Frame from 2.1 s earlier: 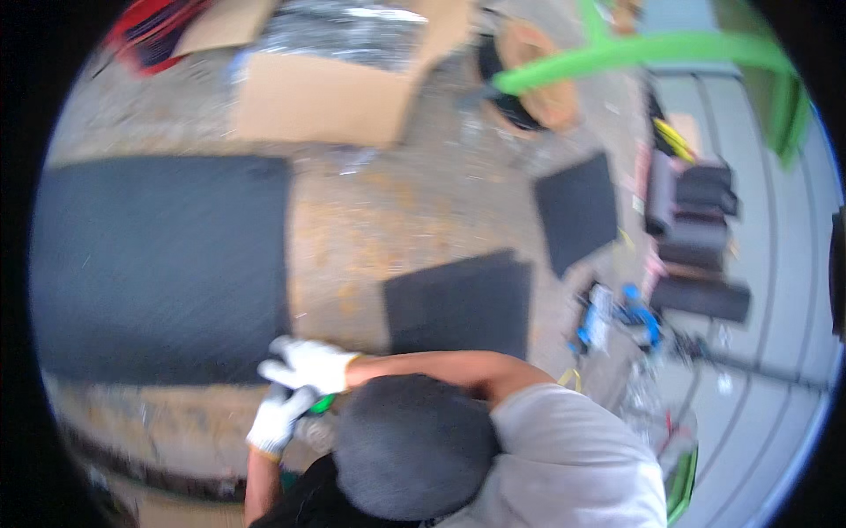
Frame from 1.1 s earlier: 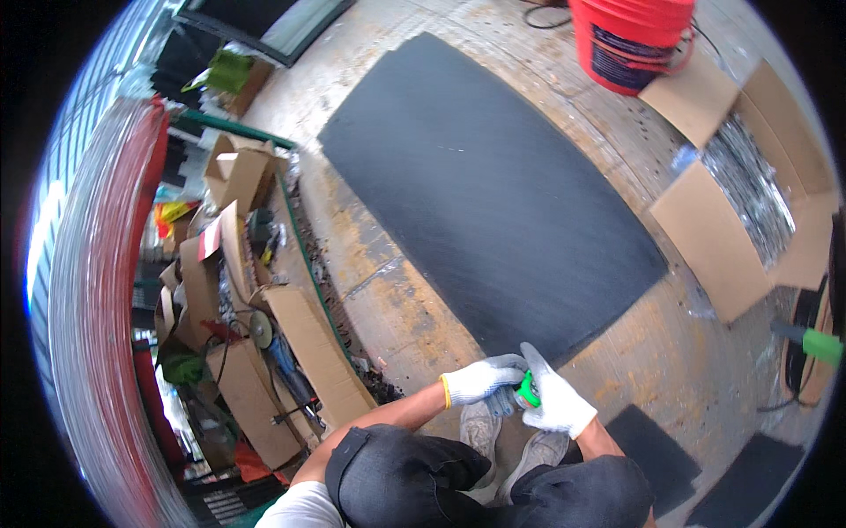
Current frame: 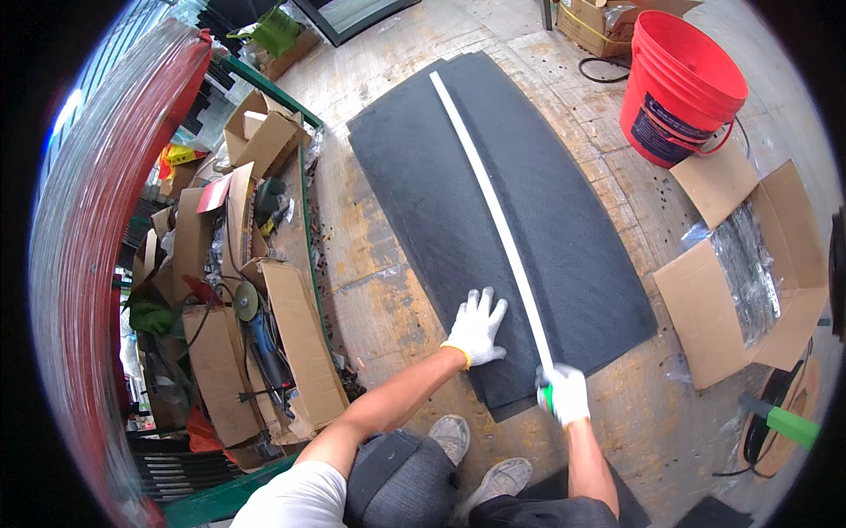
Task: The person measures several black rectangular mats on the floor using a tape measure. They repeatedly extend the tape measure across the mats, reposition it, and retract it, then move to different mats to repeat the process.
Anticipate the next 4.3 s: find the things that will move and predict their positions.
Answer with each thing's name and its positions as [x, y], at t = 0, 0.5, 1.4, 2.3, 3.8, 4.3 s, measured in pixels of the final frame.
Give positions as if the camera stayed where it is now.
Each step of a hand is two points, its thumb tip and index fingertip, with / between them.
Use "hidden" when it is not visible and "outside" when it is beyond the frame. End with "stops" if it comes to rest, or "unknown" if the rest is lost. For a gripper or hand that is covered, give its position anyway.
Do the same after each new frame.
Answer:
green tape measure: [546, 395] [554, 358] [574, 415] [563, 350] [512, 465] [573, 500]
black rectangular mesh mat: [500, 224] [500, 224] [506, 199] [494, 200] [481, 267] [481, 267]
left hand: [499, 352]/[502, 300] [497, 355]/[505, 302] [493, 313]/[502, 257] [467, 277]/[442, 256] [504, 443]/[507, 433] [344, 243]/[351, 246]
right hand: [546, 367]/[540, 379] [550, 329]/[543, 338] [571, 388]/[572, 386] [574, 317]/[573, 324] [476, 455]/[505, 393] [562, 492]/[560, 493]

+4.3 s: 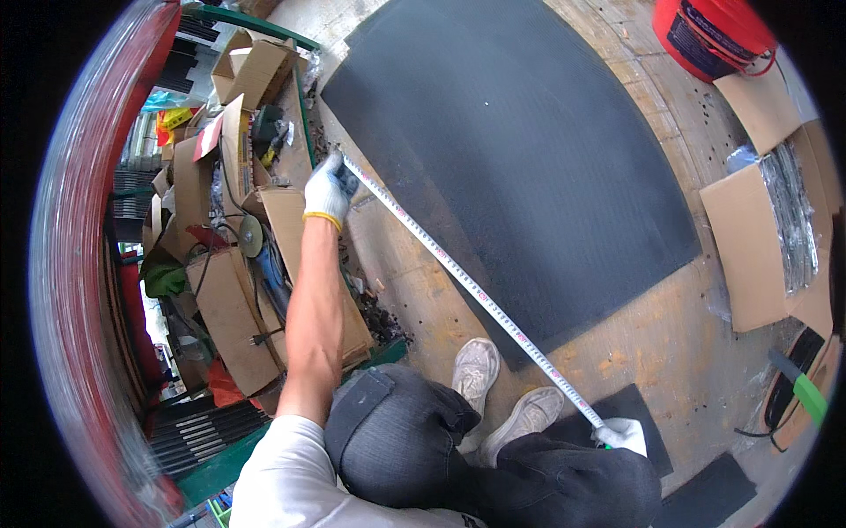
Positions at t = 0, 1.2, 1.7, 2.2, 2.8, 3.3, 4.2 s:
green tape measure: [607, 444] [572, 412] [565, 411] [561, 412] [551, 415] [560, 390] [642, 344]
left hand: [351, 156]/[358, 159] [409, 186]/[406, 178] [404, 184]/[403, 176] [403, 183]/[402, 177] [404, 186]/[403, 182] [426, 205]/[416, 194] [437, 212]/[418, 202]
right hand: [594, 429]/[590, 429] [567, 385]/[568, 394] [559, 383]/[559, 389] [555, 386]/[553, 390] [547, 391]/[548, 395] [554, 367]/[552, 374] [638, 309]/[633, 323]

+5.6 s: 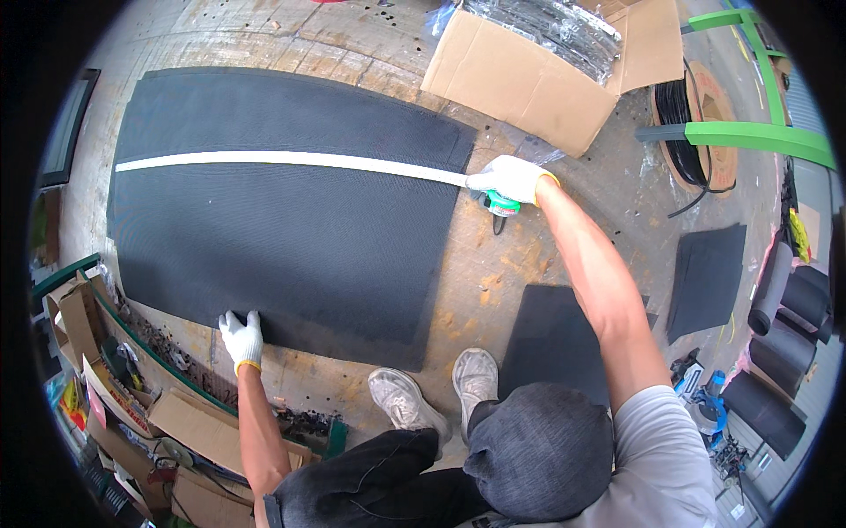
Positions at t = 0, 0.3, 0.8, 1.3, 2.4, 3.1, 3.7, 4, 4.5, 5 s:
green tape measure: [501, 203] [501, 204] [501, 205] [501, 204] [501, 204] [502, 204] [502, 204] [485, 219] [490, 201] [473, 209]
left hand: [251, 312]/[228, 312] [251, 312]/[228, 312] [251, 312]/[227, 312] [251, 312]/[229, 312] [252, 311]/[229, 311] [251, 311]/[230, 312] [256, 309]/[237, 312] [267, 306]/[240, 308] [275, 312]/[250, 301] [354, 325]/[315, 299]
right hand: [468, 186]/[479, 199] [468, 186]/[476, 198] [468, 186]/[476, 198] [468, 185]/[476, 198] [467, 186]/[478, 197] [468, 184]/[481, 199] [475, 188]/[487, 202] [446, 196]/[452, 206] [440, 197]/[461, 202] [448, 239]/[462, 230]

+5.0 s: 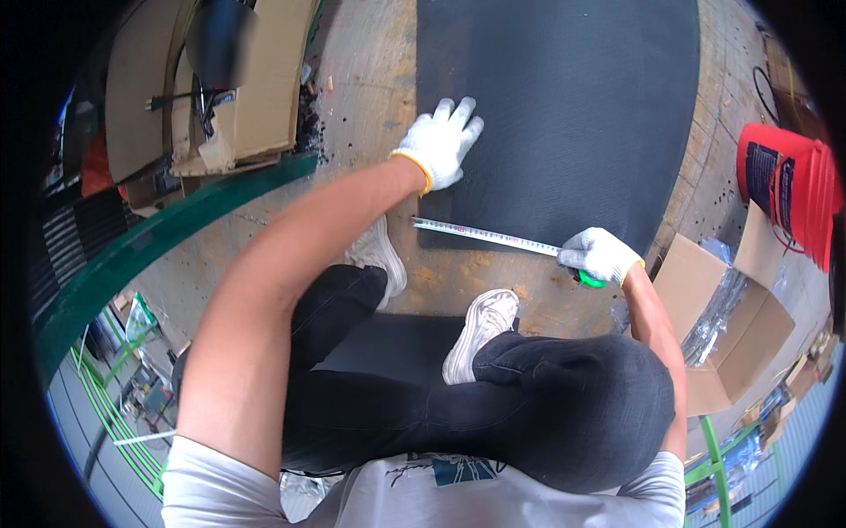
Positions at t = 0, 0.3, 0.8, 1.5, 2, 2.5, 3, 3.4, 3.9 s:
green tape measure: [590, 277] [589, 266] [591, 273] [590, 275] [637, 282] [633, 279] [552, 330] [518, 285] [585, 342]
black rectangular mesh mat: [542, 92] [542, 92] [542, 92] [542, 92] [542, 92] [542, 92] [542, 92] [516, 68] [535, 76]
left hand: [454, 166]/[477, 119] [445, 198]/[476, 141] [434, 200]/[474, 144] [427, 195]/[471, 143] [412, 199]/[459, 140] [415, 199]/[459, 141] [436, 180]/[453, 139] [441, 177]/[455, 140] [377, 105]/[381, 129]
right hand: [563, 259]/[566, 265] [558, 254]/[563, 255] [563, 259]/[566, 261] [559, 257]/[569, 262] [624, 257]/[632, 264] [621, 256]/[630, 263] [529, 307]/[534, 300] [528, 250]/[520, 256] [614, 266]/[588, 294]

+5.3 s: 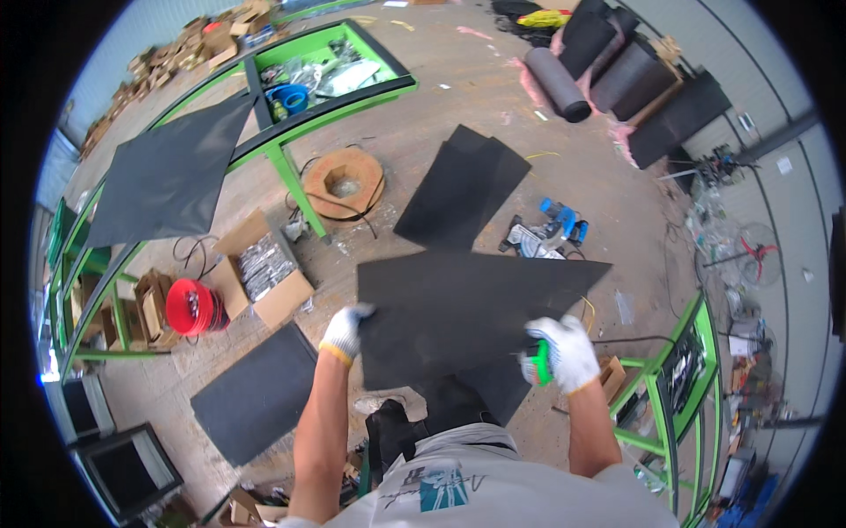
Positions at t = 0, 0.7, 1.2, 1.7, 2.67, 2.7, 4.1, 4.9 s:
green tape measure: [537, 363] [481, 365] [398, 387] [349, 365] [367, 349] [368, 349] [370, 359] [365, 321]
black rectangular mesh mat: [456, 314] [452, 200] stops
black rectangular mesh mat: [256, 393] [256, 393] [256, 393] [256, 393] [289, 389] [289, 388] [300, 390] [300, 390]
left hand: [366, 308]/[375, 304] [384, 398]/[388, 406] [374, 392]/[378, 385] [333, 402]/[331, 402] [321, 395]/[318, 395] [322, 393]/[320, 393] [307, 387]/[312, 386] [312, 379]/[291, 382]
right hand: [534, 321]/[533, 329] [452, 357]/[455, 353] [382, 402]/[374, 392] [333, 368]/[336, 363] [353, 348]/[358, 349] [355, 351]/[360, 348] [375, 354]/[380, 355] [354, 322]/[358, 323]

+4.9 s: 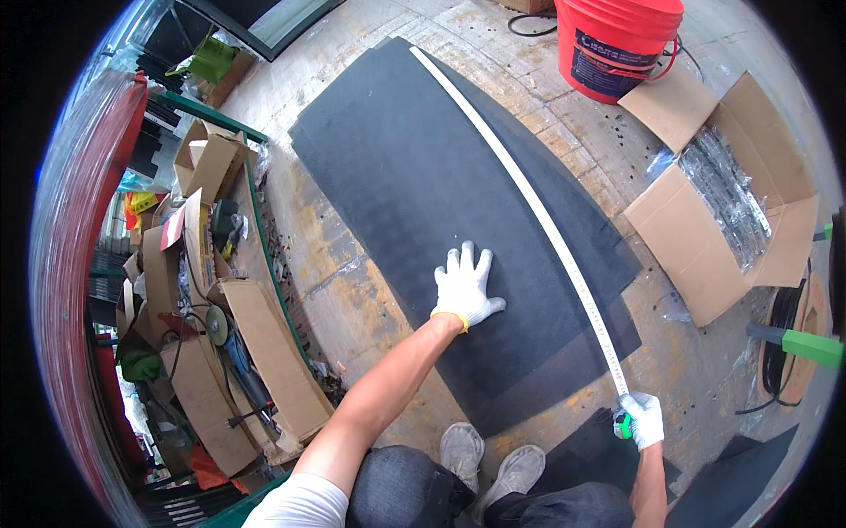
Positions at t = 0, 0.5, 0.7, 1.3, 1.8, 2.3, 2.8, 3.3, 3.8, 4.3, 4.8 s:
green tape measure: [624, 425] [624, 426] [628, 426] [634, 416] [633, 409] [634, 407] [641, 408] [615, 411] [562, 433] [626, 448] [583, 426]
left hand: [499, 305]/[485, 251] [498, 305]/[485, 251] [497, 304]/[484, 251] [484, 298]/[473, 245] [478, 294]/[470, 243] [481, 295]/[471, 243] [490, 304]/[481, 253] [482, 303]/[476, 258] [468, 308]/[463, 302] [386, 284]/[381, 270] [470, 390]/[493, 358]
right hand: [621, 399]/[617, 404] [623, 399]/[618, 407] [626, 401]/[622, 408] [633, 388]/[628, 400] [631, 381]/[631, 391] [632, 380]/[632, 390] [638, 381]/[636, 388] [612, 384]/[611, 393] [556, 407]/[553, 416] [612, 424]/[611, 430] [550, 421]/[563, 417]

